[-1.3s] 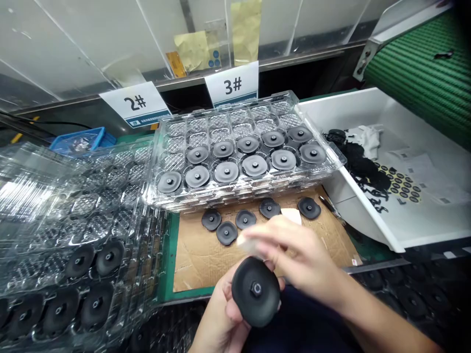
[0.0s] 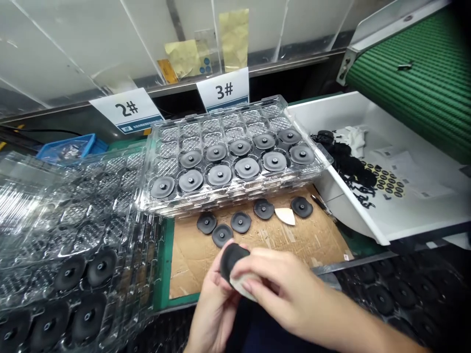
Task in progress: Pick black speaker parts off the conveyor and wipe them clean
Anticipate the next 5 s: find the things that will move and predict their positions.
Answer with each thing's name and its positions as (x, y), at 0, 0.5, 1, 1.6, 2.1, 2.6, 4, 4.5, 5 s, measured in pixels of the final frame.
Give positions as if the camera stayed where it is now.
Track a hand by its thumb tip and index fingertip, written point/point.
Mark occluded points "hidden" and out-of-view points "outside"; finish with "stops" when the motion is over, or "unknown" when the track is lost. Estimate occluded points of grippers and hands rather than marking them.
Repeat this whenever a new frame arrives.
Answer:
black speaker part: (236, 265) (244, 272) (252, 293) (246, 289) (240, 285) (231, 268) hidden (243, 282) (244, 274)
white wedge sponge: (244, 285) (258, 257) (241, 247) (242, 271) (247, 244) (266, 257) (214, 257) (244, 240) (272, 251)
left hand: (233, 265)/(233, 241) (237, 277)/(242, 246) (245, 282)/(261, 268) unknown
right hand: (242, 273)/(226, 276) (266, 272)/(248, 270) (254, 250)/(238, 251) (262, 268)/(244, 260) (258, 247)/(241, 245) (266, 265)/(252, 254) (230, 267)/(214, 261) (260, 240)/(240, 241) (273, 259)/(268, 241)

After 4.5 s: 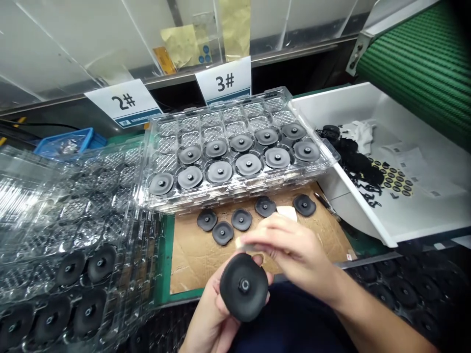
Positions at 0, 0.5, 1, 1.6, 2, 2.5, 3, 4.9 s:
black speaker part: (244, 287) (244, 279) (245, 280) (230, 273) (222, 275) (237, 298) (242, 303) (237, 297)
white wedge sponge: (244, 243) (273, 250) (238, 284) (273, 261) (255, 292) (244, 281) (284, 291) (271, 265)
left hand: (249, 288)/(246, 256) (217, 290)/(245, 250) (240, 298)/(237, 247) (235, 296)/(215, 246) (240, 296)/(204, 255) (230, 305)/(237, 260) outside/(241, 259) (211, 302)/(238, 262)
right hand: (262, 244)/(241, 245) (274, 259)/(269, 241) (277, 292)/(249, 294) (274, 251)/(265, 245) (253, 281)/(237, 273) (266, 305)/(235, 309) (296, 295)/(272, 283) (275, 260)/(265, 254)

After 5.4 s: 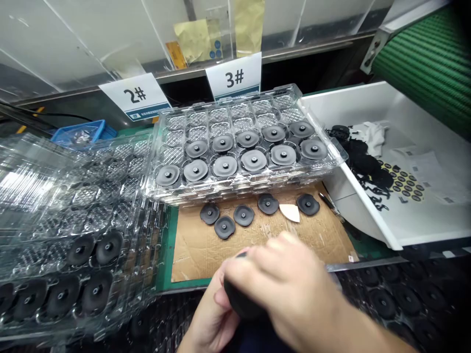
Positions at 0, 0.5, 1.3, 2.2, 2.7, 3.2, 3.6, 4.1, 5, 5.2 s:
black speaker part: (238, 281) (239, 275) (222, 266) (243, 273) (244, 269) (245, 267) (239, 254) (247, 258) (233, 281) (232, 279)
white wedge sponge: (257, 258) (233, 249) (226, 298) (276, 240) (244, 250) (239, 253) (269, 264) (254, 238) (256, 229) (253, 237)
right hand: (243, 277)/(231, 279) (254, 252)/(231, 254) (229, 301)/(206, 294) (282, 238)/(268, 232) (264, 268)/(239, 268) (273, 265)/(249, 257) (267, 257)/(254, 254) (269, 246)/(255, 226) (266, 240)/(247, 234) (269, 256)/(257, 254)

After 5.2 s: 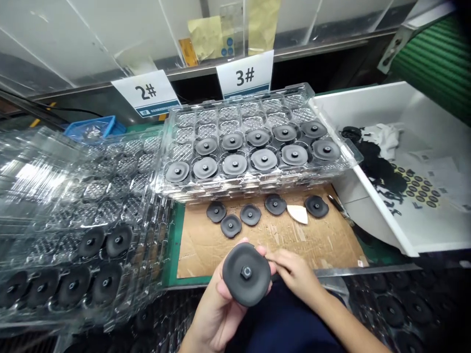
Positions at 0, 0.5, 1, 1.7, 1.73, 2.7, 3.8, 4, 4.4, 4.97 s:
black speaker part: (247, 275) (257, 286) (251, 272) (246, 257) (241, 258) (237, 259) (255, 272) (258, 277) (265, 288) (255, 272)
white wedge sponge: (267, 234) (262, 263) (252, 262) (235, 260) (241, 276) (274, 263) (266, 246) (259, 267) (268, 283) (282, 311)
left hand: (224, 283)/(244, 243) (248, 287)/(259, 249) unknown
right hand: (278, 255)/(266, 253) (267, 273)/(242, 274) (263, 277)/(241, 277) (260, 276)/(238, 262) (254, 280)/(232, 271) (279, 256)/(269, 252) (282, 267)/(260, 262) (265, 281)/(248, 290) (284, 264)/(272, 258) (289, 311)/(273, 322)

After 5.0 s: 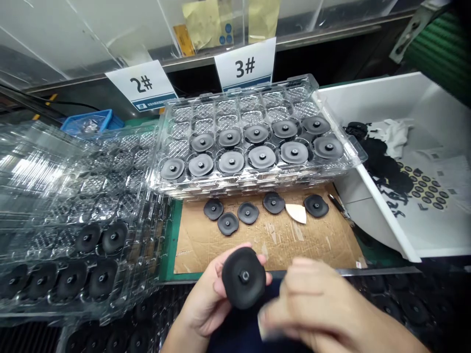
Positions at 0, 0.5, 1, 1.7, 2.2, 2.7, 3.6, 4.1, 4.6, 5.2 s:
black speaker part: (244, 277) (249, 266) (248, 266) (256, 286) (257, 284) (257, 282) (271, 320) (274, 334) (270, 308) (261, 290)
white wedge sponge: (268, 323) (239, 276) (290, 257) (270, 268) (251, 254) (278, 248) (284, 255) stops
left hand: (235, 284)/(252, 247) (246, 284)/(244, 238) (245, 289)/(244, 235) (242, 296)/(257, 248) unknown
right hand: (276, 321)/(259, 331) (266, 298)/(242, 283) (285, 258)/(274, 240) (284, 284)/(260, 276) (272, 270)/(256, 272) (285, 249)/(273, 243) (287, 338)/(276, 316) outside/(278, 327) (303, 328)/(301, 317) (286, 298)/(285, 297)

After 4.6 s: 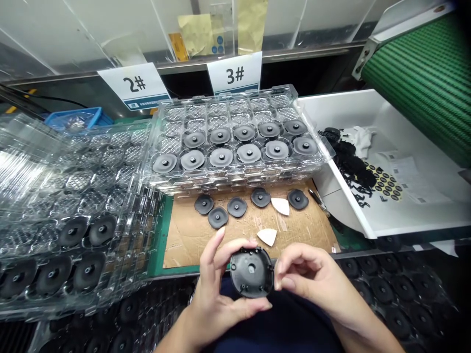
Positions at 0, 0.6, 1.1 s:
black speaker part: (252, 272) (245, 258) (246, 258)
left hand: (260, 305)/(220, 233) (252, 279)/(226, 252) (253, 276)/(229, 255)
right hand: (278, 285)/(277, 276) (267, 267)/(266, 265) (268, 264)/(270, 265)

